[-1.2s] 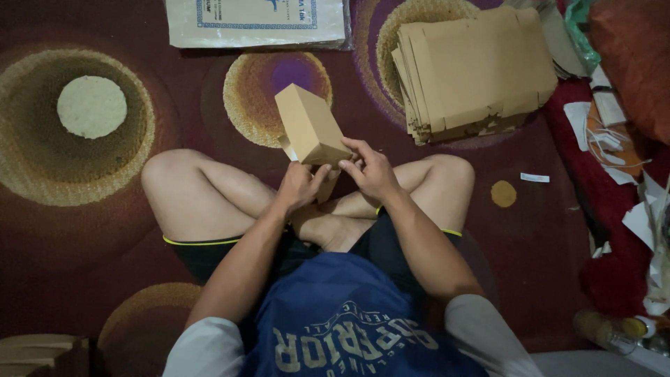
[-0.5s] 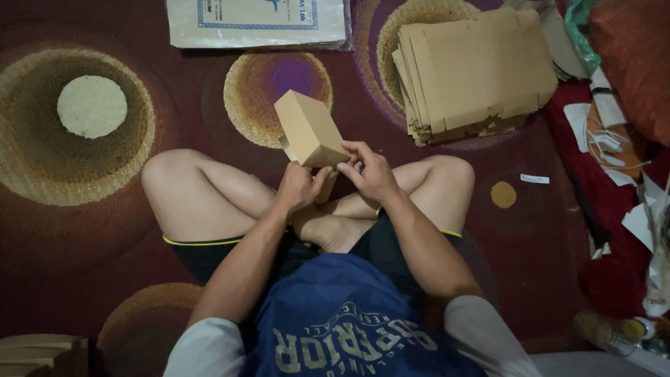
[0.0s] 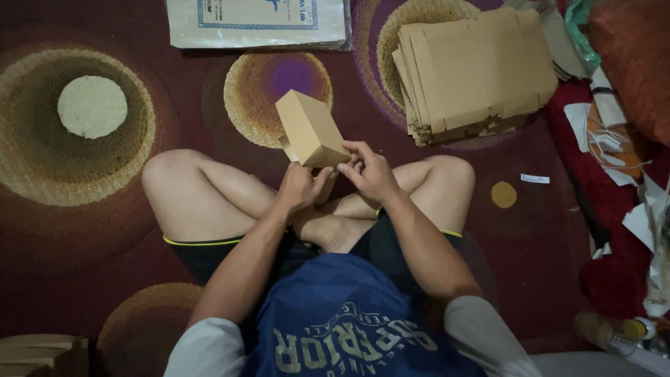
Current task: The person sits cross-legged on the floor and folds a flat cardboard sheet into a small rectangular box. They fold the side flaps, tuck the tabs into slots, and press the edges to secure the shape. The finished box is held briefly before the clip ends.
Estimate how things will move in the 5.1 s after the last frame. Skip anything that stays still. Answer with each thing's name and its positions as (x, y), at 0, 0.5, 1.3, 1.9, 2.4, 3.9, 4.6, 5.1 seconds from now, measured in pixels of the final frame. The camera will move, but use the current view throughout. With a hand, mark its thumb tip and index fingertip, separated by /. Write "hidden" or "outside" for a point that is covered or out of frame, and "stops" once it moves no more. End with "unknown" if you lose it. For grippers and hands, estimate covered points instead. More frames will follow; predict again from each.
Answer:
small brown cardboard box: (312, 132) (310, 136) (298, 146) (293, 143) (305, 130) (350, 124) (327, 145) (325, 161)
left hand: (331, 165)/(307, 186) (337, 167)/(313, 184) (318, 174)/(320, 163) (337, 174)/(335, 152) (326, 180)/(321, 188) (325, 169)/(331, 159) (316, 155)/(324, 138) (323, 165)/(326, 148)
right hand: (342, 166)/(344, 145) (342, 167)/(344, 145) (350, 155)/(351, 138) (345, 160)/(344, 141) (357, 168)/(358, 125) (355, 158)/(374, 126) (326, 189)/(360, 127) (322, 211)/(334, 136)

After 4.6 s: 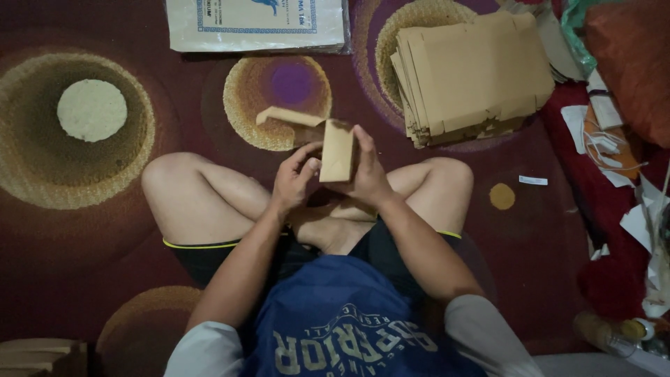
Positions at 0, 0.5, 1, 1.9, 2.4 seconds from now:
small brown cardboard box: (327, 147) (326, 162) (327, 164) (327, 163) (331, 169)
left hand: (316, 157)/(324, 140) (323, 166)/(326, 149) (330, 171)/(332, 159) (329, 165)/(329, 160) (336, 171)/(338, 163)
right hand: (326, 190)/(360, 129) (322, 213)/(334, 138) (343, 166)/(336, 153) (340, 174)/(331, 163) (340, 171)/(344, 145)

